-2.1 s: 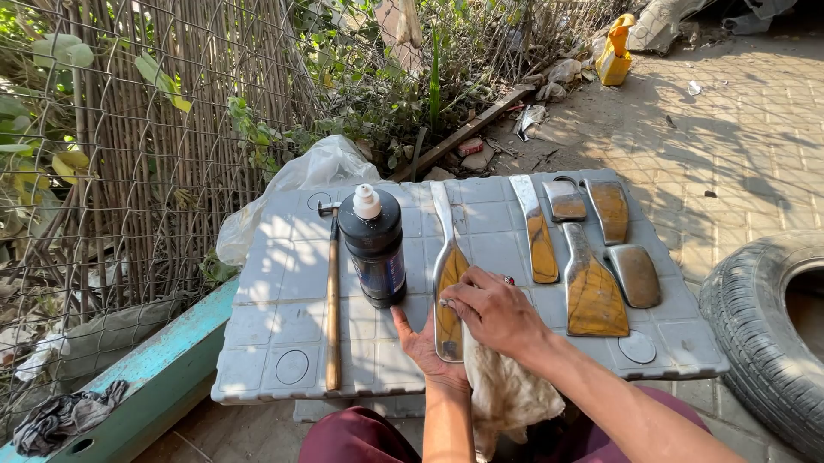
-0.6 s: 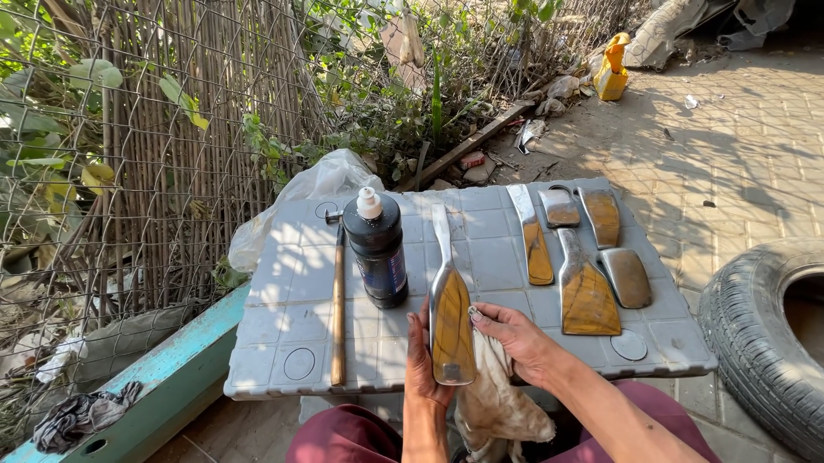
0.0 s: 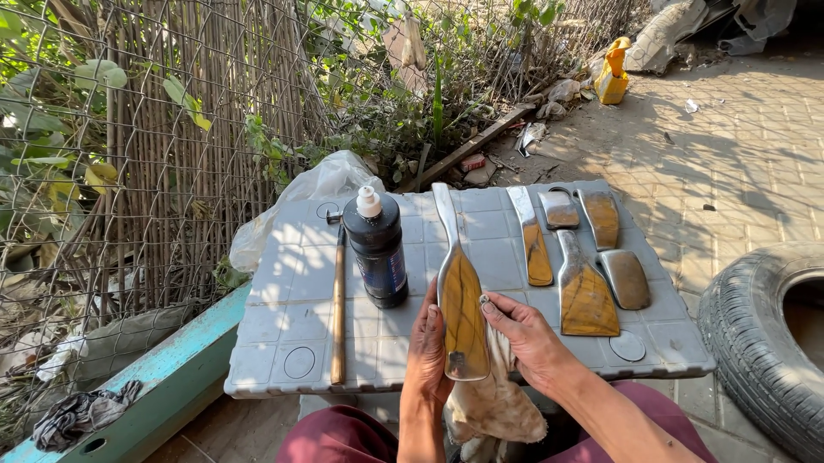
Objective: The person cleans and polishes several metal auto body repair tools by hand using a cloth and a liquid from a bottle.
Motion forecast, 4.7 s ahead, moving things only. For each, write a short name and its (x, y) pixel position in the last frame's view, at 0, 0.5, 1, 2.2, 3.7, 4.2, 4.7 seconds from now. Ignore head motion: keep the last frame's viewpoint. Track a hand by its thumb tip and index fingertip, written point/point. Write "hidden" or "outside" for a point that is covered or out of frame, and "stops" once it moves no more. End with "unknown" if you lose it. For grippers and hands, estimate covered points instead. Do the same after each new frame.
large paddle-shaped metal body spoon: (458, 289) (369, 218) (282, 267) (298, 298) (331, 294) stops
stained off-white cloth: (493, 403) (440, 382) (348, 383) (364, 390) (561, 340) (610, 335) (615, 336)
left hand: (435, 309)/(444, 275) (322, 279)/(354, 205) (226, 306)/(274, 258) (286, 287)/(295, 295) (413, 289)/(393, 285) (537, 255)/(499, 253) (545, 269)/(513, 274)
right hand: (483, 309)/(479, 292) (408, 248)/(399, 222) (316, 281)/(309, 270) (325, 309)/(322, 319) (617, 265)/(623, 261) (676, 267)/(680, 263) (676, 256)/(680, 255)

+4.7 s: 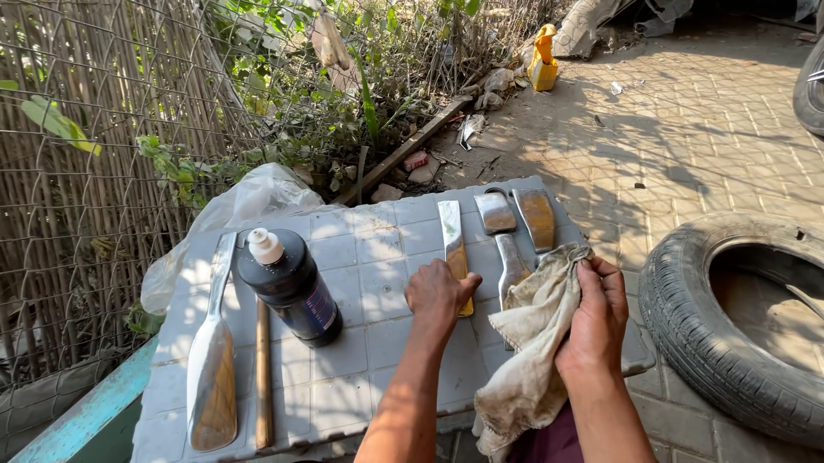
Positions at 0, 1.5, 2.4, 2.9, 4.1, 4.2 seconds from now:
stained off-white cloth: (532, 347) (491, 314) stops
narrow flat metal body tool: (456, 257) (417, 307) stops
black polish bottle: (290, 288) (325, 273) (347, 268) (338, 266) (316, 270) (316, 270)
white bottle cap: (264, 244) (307, 241) (345, 241) (419, 254) (449, 278) (445, 280)
left hand: (473, 278)/(444, 285) (361, 277)/(312, 240) (374, 290)/(354, 243) (372, 284)/(343, 243) (399, 298)/(373, 276) (449, 317)/(436, 264)
right hand: (581, 263)/(586, 260) (295, 241)/(311, 226) (355, 249)/(338, 235) (421, 275)/(412, 217) (452, 291)/(467, 258) (448, 295)/(471, 258)

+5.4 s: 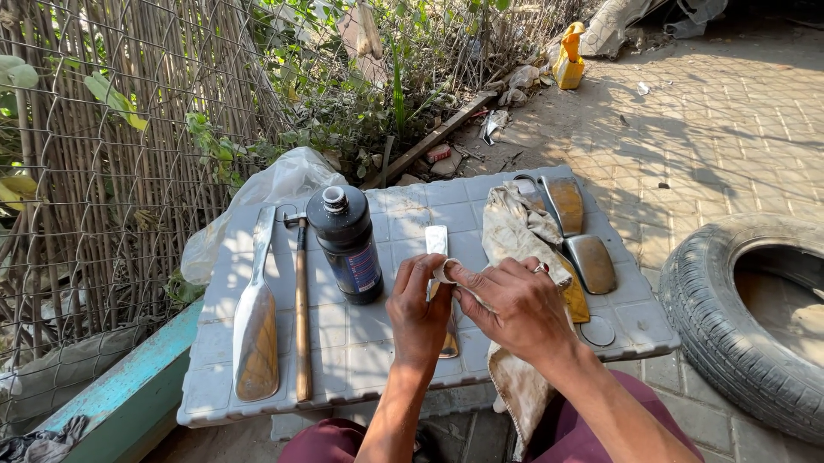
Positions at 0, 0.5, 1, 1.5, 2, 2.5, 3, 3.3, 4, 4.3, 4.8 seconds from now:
white bottle cap: (448, 270) (441, 277) (433, 280) (430, 299) (429, 304) (427, 303) (426, 301) (425, 301) (428, 306) stops
left hand: (449, 276)/(444, 258) (444, 280)/(436, 270) (433, 281)/(426, 272) (446, 310)/(431, 295) (441, 312)/(429, 303) stops
right hand: (462, 288)/(448, 272) (451, 303)/(440, 280) (486, 260)/(447, 275) (464, 257)/(444, 236) (472, 245)/(435, 226) (470, 242)/(434, 228) (476, 249)/(439, 240) (479, 256)/(438, 251) (474, 249)/(440, 232) (480, 251)/(438, 225) (483, 244)/(435, 219)

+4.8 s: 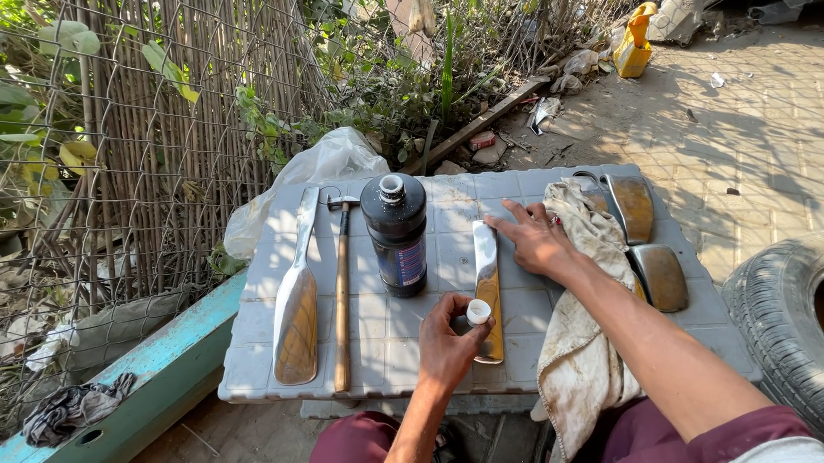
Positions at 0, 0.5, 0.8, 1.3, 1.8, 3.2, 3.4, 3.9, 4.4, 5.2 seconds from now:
left hand: (490, 321)/(478, 313) (489, 322)/(478, 314) (490, 320)/(479, 312) (489, 322)/(478, 315) (491, 322)/(479, 314) (492, 324)/(479, 315) (490, 325)/(478, 315) (488, 327)/(477, 316) (491, 325)/(480, 315) (492, 319)/(487, 298)
right hand: (540, 248)/(487, 216) (534, 249)/(477, 229) (537, 247)/(484, 222) (540, 252)/(495, 223) (542, 250)/(496, 226) (543, 269)/(478, 261) (535, 258)/(482, 234) (533, 254)/(480, 233) (548, 264)/(497, 241) (550, 301)/(495, 301)

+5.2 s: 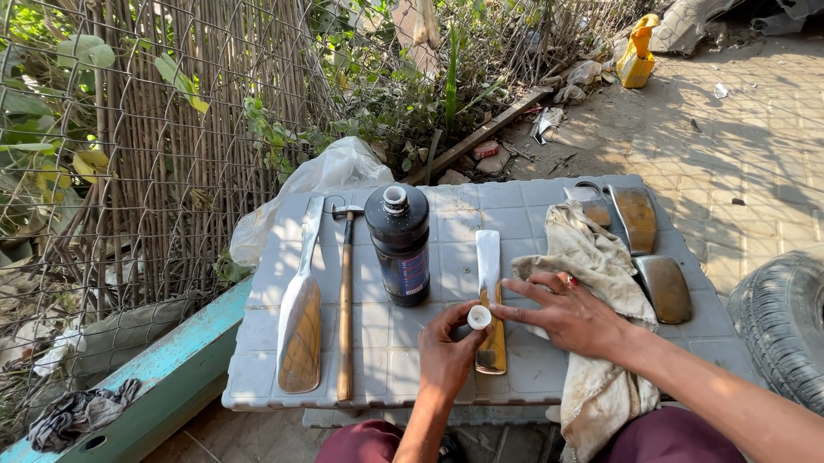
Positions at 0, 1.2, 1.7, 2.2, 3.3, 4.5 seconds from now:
white bottle cap: (479, 316) (461, 313) (461, 309) (462, 310) stops
left hand: (489, 325)/(484, 305) (458, 321)/(456, 306) (465, 312)/(458, 303) (474, 317)/(463, 306) stops
right hand: (547, 308)/(492, 307) (490, 343)/(460, 317) (512, 316)/(496, 288) (515, 272)/(493, 252) (539, 297)/(491, 275) (543, 296)/(481, 291)

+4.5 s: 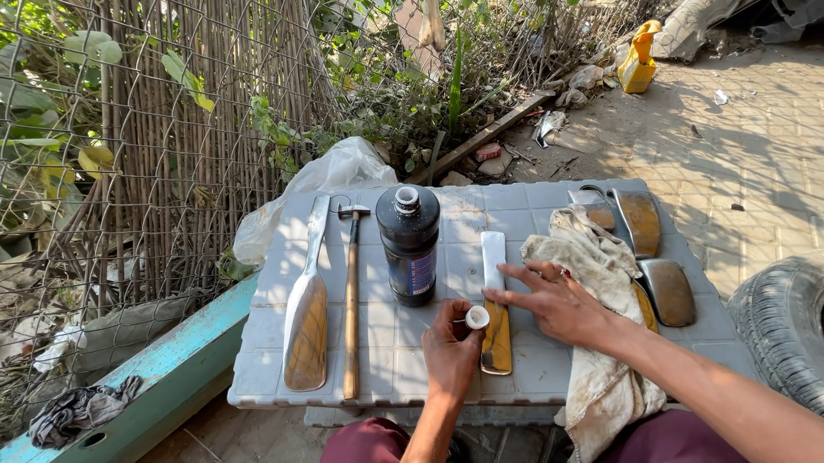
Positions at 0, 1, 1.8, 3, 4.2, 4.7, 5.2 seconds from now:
white bottle cap: (476, 318) (473, 311) (475, 312) (460, 304) stops
left hand: (485, 323)/(476, 315) (481, 317)/(474, 310) (475, 319)/(478, 301) (467, 310)/(461, 298) (464, 315)/(459, 303) stops
right hand: (551, 301)/(488, 295) (564, 312)/(492, 310) (510, 317)/(482, 317) (523, 317)/(491, 302) (552, 344)/(492, 353) (557, 321)/(494, 302) (551, 311)/(489, 281)

